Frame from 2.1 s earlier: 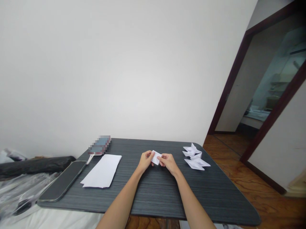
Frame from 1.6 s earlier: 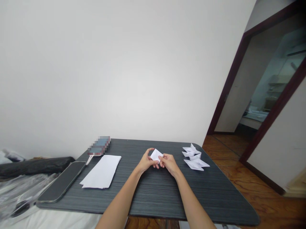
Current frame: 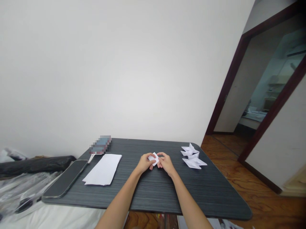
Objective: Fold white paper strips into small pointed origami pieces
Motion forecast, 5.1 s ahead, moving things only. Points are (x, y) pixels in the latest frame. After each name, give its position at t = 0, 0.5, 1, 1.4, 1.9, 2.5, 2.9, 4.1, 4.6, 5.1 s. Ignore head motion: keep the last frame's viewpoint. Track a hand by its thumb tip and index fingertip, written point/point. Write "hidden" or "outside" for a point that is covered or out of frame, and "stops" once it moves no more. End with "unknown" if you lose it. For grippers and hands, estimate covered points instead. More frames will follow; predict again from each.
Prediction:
white origami paper boat: (154, 159) (155, 164) (155, 161) (155, 164) (155, 165) (156, 166) (154, 167) (156, 166) stops
left hand: (156, 160)/(157, 157) (152, 167)/(154, 166) (153, 163)/(154, 164) (154, 165)/(155, 164) (151, 163)/(152, 164) (154, 165)/(155, 164) (155, 165)/(154, 168) (151, 162)/(151, 163) (151, 160)/(151, 162) (153, 162)/(154, 159)
right hand: (158, 158)/(157, 156) (161, 164)/(157, 163) (157, 166)/(154, 163) (157, 163)/(154, 166) (159, 165)/(159, 168) (160, 164)/(160, 167) (157, 165)/(158, 169) (158, 165)/(159, 165) (158, 164)/(160, 163) (159, 163)/(159, 166)

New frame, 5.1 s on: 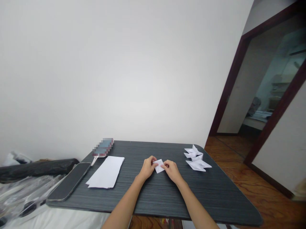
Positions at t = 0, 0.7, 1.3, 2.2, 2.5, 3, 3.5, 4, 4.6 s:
left hand: (156, 164)/(157, 161) (158, 161)/(159, 162) (157, 165)/(159, 168) (155, 164)/(156, 163) (152, 165)/(159, 164) (160, 164)/(159, 166) (159, 162)/(159, 163) (159, 161)/(159, 159) (155, 159)/(157, 157)
right hand: (162, 165)/(162, 168) (164, 163)/(162, 164) (163, 165)/(163, 170) (162, 164)/(161, 162) (164, 165)/(158, 160) (165, 158)/(164, 159) (160, 161)/(159, 163) (159, 161)/(157, 164) (160, 159)/(158, 158)

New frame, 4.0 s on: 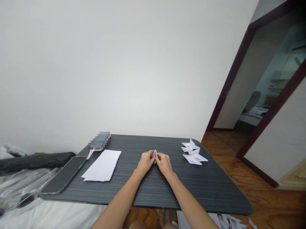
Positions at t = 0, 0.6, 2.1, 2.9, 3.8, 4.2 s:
left hand: (156, 155)/(156, 153) (152, 153)/(154, 151) (160, 159)/(160, 163) (155, 156)/(156, 155) (155, 154)/(157, 153) (153, 154)/(155, 153)

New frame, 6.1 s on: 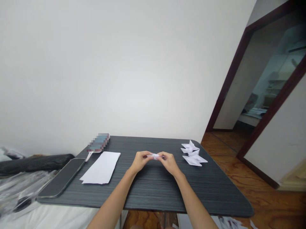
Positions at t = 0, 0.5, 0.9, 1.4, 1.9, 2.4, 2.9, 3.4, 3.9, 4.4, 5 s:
white origami paper boat: (154, 156) (154, 157) (154, 158) (153, 161) (159, 157) (161, 164) (195, 174) (198, 172) stops
white paper sheet: (101, 167) (101, 167) (101, 167) (101, 167) (101, 167) (101, 167) (101, 167) (101, 167) (100, 168) (100, 168) (132, 152)
left hand: (153, 158)/(154, 156) (153, 158)/(154, 153) (151, 155)/(152, 152) (154, 161)/(155, 157) (142, 151)/(144, 152) (152, 160)/(154, 160) (117, 169)/(121, 164) (111, 175)/(107, 172) (110, 173)/(105, 174) (111, 173)/(108, 174) (124, 152)/(126, 154)
right hand: (158, 158)/(158, 160) (155, 158)/(156, 152) (158, 155)/(156, 157) (154, 159)/(154, 162) (162, 155)/(159, 159) (161, 163)/(158, 160) (195, 171)/(195, 167) (201, 169)/(205, 164) (206, 170)/(209, 166) (206, 171)/(207, 166) (198, 167)/(195, 161)

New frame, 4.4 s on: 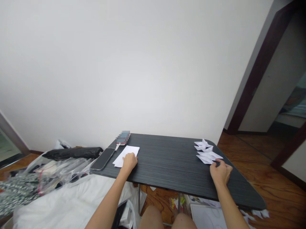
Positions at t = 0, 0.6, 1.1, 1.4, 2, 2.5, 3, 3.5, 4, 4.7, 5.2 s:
white origami paper boat: (205, 160) (205, 160) (203, 151) (200, 153) stops
white paper sheet: (127, 155) (150, 144) (170, 137) (171, 138) (168, 144) (170, 149) (169, 145) (173, 143) (174, 144) (172, 151) (172, 151)
left hand: (136, 157)/(133, 158) (145, 142)/(146, 144) (164, 135)/(164, 135) (164, 137)/(164, 137) (162, 141)/(162, 141) (162, 142)/(163, 142) (166, 142)/(164, 136) (166, 146)/(169, 144) (172, 147)/(174, 150) (169, 142)/(171, 141) (170, 142)/(172, 142)
right hand: (215, 163)/(216, 160) (207, 159)/(205, 154) (192, 156)/(190, 154) (188, 145)/(184, 143) (174, 146)/(172, 144) (178, 145)/(176, 144) (177, 145)/(176, 145) (178, 143)/(178, 139) (181, 140)/(180, 138) (176, 142)/(175, 143) (175, 142)/(175, 144)

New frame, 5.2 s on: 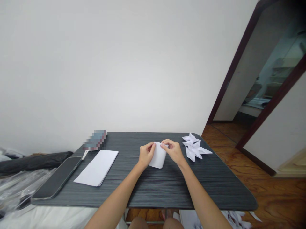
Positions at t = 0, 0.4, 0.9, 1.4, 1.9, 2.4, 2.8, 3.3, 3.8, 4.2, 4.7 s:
white paper sheet: (158, 155) (158, 155) (157, 153) (158, 154) (155, 150) (147, 145) (151, 144) (158, 151) (158, 150) (159, 144) (161, 149)
left hand: (156, 145)/(158, 145) (156, 145)/(158, 145) (153, 143)/(156, 144) (153, 143)/(155, 144) (149, 141)/(151, 141) (140, 138)/(141, 138) (142, 138)/(144, 137) (154, 147)/(158, 149) (153, 147)/(158, 145) (153, 143)/(154, 142) (153, 144)/(155, 144)
right hand: (162, 145)/(162, 147) (162, 146)/(162, 147) (163, 144)/(163, 141) (166, 142)/(164, 145) (160, 149)/(159, 152) (156, 159)/(156, 161) (159, 148)/(158, 151) (162, 148)/(159, 150) (164, 147)/(162, 150) (162, 145)/(160, 142) (165, 147)/(162, 145)

